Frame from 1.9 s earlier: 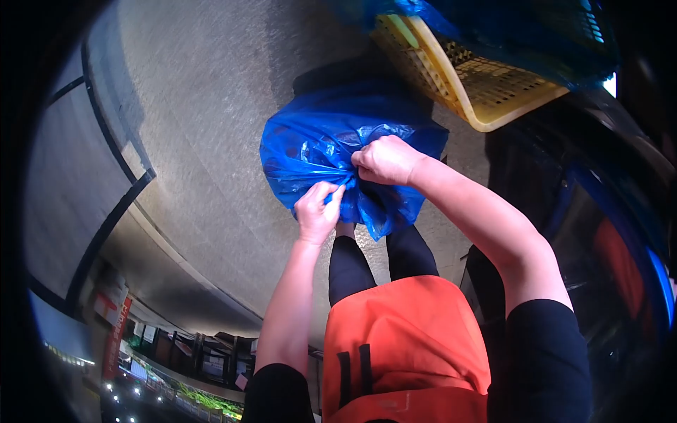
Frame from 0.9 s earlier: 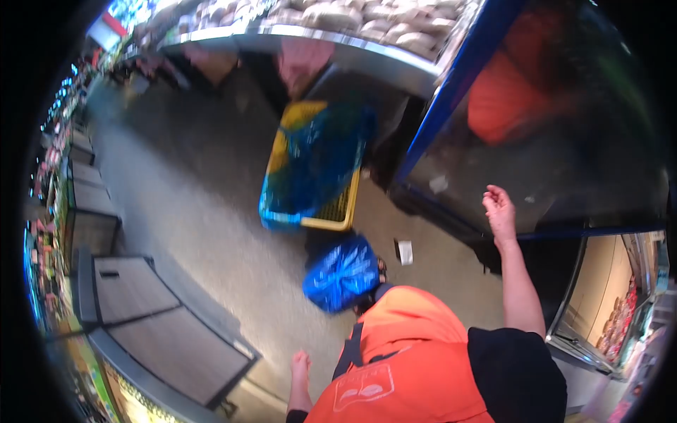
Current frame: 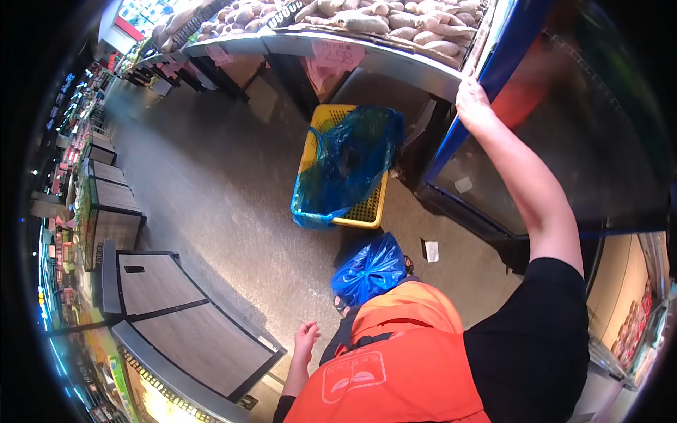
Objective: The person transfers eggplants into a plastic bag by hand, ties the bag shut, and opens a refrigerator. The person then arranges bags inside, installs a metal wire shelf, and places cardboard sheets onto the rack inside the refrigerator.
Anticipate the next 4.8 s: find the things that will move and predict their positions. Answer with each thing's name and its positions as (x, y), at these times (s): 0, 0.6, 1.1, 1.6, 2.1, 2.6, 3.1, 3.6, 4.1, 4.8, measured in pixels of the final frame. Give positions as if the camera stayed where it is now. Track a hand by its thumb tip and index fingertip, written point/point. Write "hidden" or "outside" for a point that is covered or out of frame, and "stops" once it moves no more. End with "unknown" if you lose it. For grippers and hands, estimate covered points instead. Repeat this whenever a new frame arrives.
blue-framed glass refrigerator door: (561, 143) (571, 310) (597, 346) (608, 307) (613, 306) (654, 276) stops
large filled blue plastic bag: hidden (548, 159) (548, 159) (548, 159) (548, 159) (548, 159) (546, 163) (555, 182) (514, 208) (485, 218)
left hand: (315, 326)/(315, 323) (268, 320)/(269, 318) (304, 289)/(305, 285) (433, 277)/(432, 275) (448, 261)/(448, 260) (460, 206)/(460, 205) (439, 185)/(439, 186) (481, 185)/(480, 196) (467, 217)/(478, 224) (445, 253)/(455, 249)
right hand: (463, 98)/(465, 92) (441, 318)/(441, 304) (506, 392)/(521, 393) (535, 395)/(542, 396) (520, 374)/(522, 372) (587, 147)/(607, 147) (582, 167)/(582, 166) (591, 187)/(590, 175) (566, 219)/(565, 214) (547, 209)/(538, 199)

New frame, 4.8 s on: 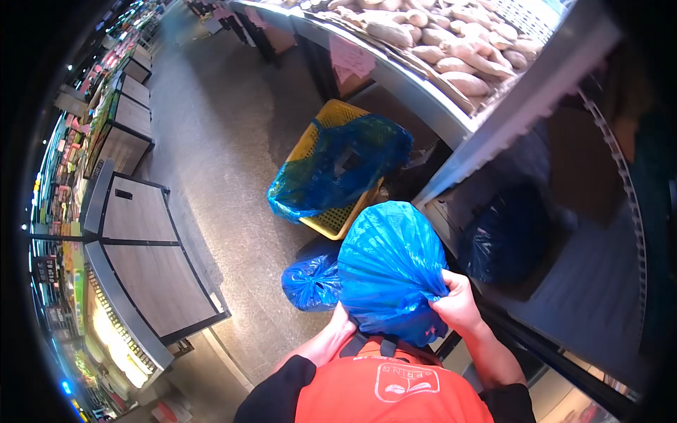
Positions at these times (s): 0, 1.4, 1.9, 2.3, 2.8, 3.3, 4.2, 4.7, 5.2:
large filled blue plastic bag: (392, 271) (349, 179) stops
dark blue filled plastic bag: (505, 235) (505, 235) (505, 235) (508, 249) (503, 259) (487, 271) (486, 217) stops
left hand: (343, 287)/(360, 288) (328, 281)/(330, 279) (385, 283)/(387, 281) (375, 294)/(375, 292) (425, 285)/(427, 284) (428, 296)/(428, 296) (377, 292)/(377, 291) (349, 312)/(349, 312) (350, 327)/(349, 325)
right hand: (426, 297)/(414, 279) (371, 225)/(373, 217) (508, 271)/(518, 269) (513, 247)/(519, 250) (534, 273)/(533, 266) (532, 256)/(526, 250) (492, 229)/(507, 219) (500, 271)/(499, 272) (507, 248)/(493, 240)

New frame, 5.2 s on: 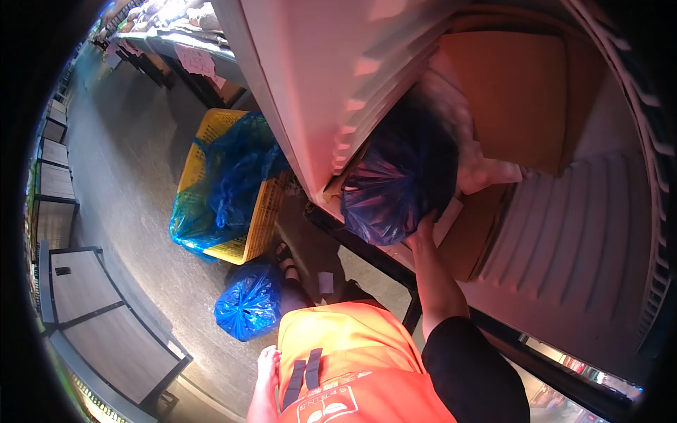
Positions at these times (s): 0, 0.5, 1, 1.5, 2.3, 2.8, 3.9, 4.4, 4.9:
dark blue filled plastic bag: (398, 178) (398, 178) (398, 178) (398, 178) (389, 183) (388, 188) (379, 169) stops
left hand: (273, 348)/(274, 346) (280, 336)/(279, 332) (279, 342)/(280, 340) (280, 348)/(280, 345) (316, 280)/(317, 278) (365, 207)/(357, 224) (233, 315)/(239, 314) (238, 275)/(250, 272) (242, 288)/(245, 288)
right hand: (433, 207)/(415, 202) (443, 219)/(442, 220) (429, 196)/(413, 195) (435, 207)/(425, 208) (403, 183)/(425, 160) (423, 141)/(429, 126) (377, 252)/(379, 236) (374, 290)/(382, 274) (363, 260)/(370, 244)

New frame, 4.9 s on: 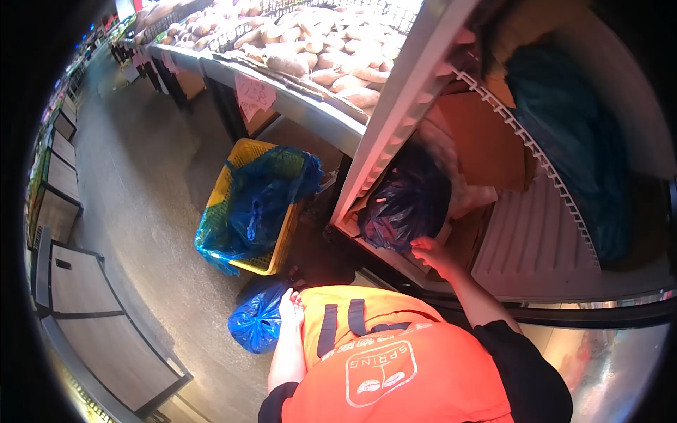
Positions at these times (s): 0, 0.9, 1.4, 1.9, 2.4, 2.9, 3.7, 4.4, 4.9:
white wire shelf: hidden hidden (329, 159) (329, 159) (327, 150) (308, 165) (265, 199) (239, 302) (303, 311)
left hand: (290, 289)/(292, 289) (277, 311)/(281, 314) (278, 272)/(280, 271) (272, 279)/(275, 278) (266, 276)/(268, 275) (283, 190)/(285, 193) (258, 253)/(259, 223) (283, 413)/(252, 368) (297, 351)/(296, 333)
right hand: (412, 250)/(412, 243) (355, 252)/(352, 248) (294, 195)/(297, 194) (339, 166)/(345, 169) (332, 164)/(335, 166) (323, 182)/(325, 181) (327, 247)/(328, 248) (303, 302)/(301, 274) (342, 314)/(324, 281)

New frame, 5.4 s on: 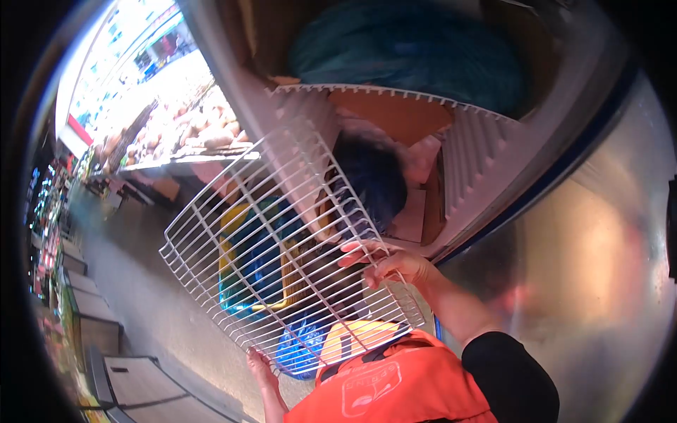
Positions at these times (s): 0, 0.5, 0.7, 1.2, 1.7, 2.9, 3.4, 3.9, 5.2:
white wire shelf: (291, 254) (357, 229) (373, 233) (373, 227) (364, 234) (389, 213) (370, 241) (337, 239) (366, 229)
left hand: (249, 347)/(258, 352) (258, 309)/(265, 321) (268, 286)/(274, 298) (275, 265)/(281, 271) (270, 258)/(274, 263) (309, 263)/(307, 263) (314, 281)/(320, 277) (312, 315)/(311, 299) (365, 326)/(364, 310)
right hand: (381, 275)/(349, 252) (441, 261)/(432, 253) (448, 266)/(441, 256) (452, 263)/(449, 253) (455, 254)/(456, 246) (464, 257)/(468, 245) (456, 269)/(456, 260) (389, 194)/(393, 191) (384, 156)/(388, 159)

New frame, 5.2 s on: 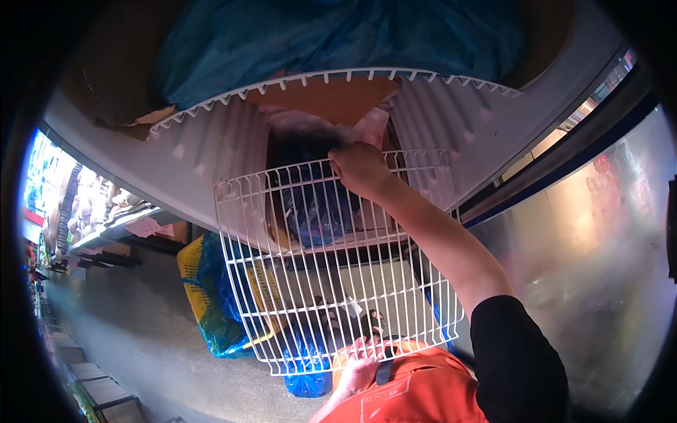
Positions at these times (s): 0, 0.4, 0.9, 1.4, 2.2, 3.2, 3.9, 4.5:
white wire shelf: (338, 262) (342, 265) (336, 264) (328, 269) (346, 287) (344, 275) (341, 240) (335, 170)
left hand: (371, 358)/(362, 338) (378, 360)/(371, 341) (371, 364)/(369, 342) (354, 360)/(351, 338) (360, 376)/(359, 364) (354, 365)/(353, 350) (355, 333)/(349, 312) (347, 235)/(346, 224)
right hand: (334, 161)/(340, 163) (333, 166)/(333, 162) (459, 279)/(475, 256) (454, 293)/(460, 294) (438, 328)/(453, 327) (434, 315)/(448, 314) (434, 275)/(446, 276) (439, 241)/(435, 240)

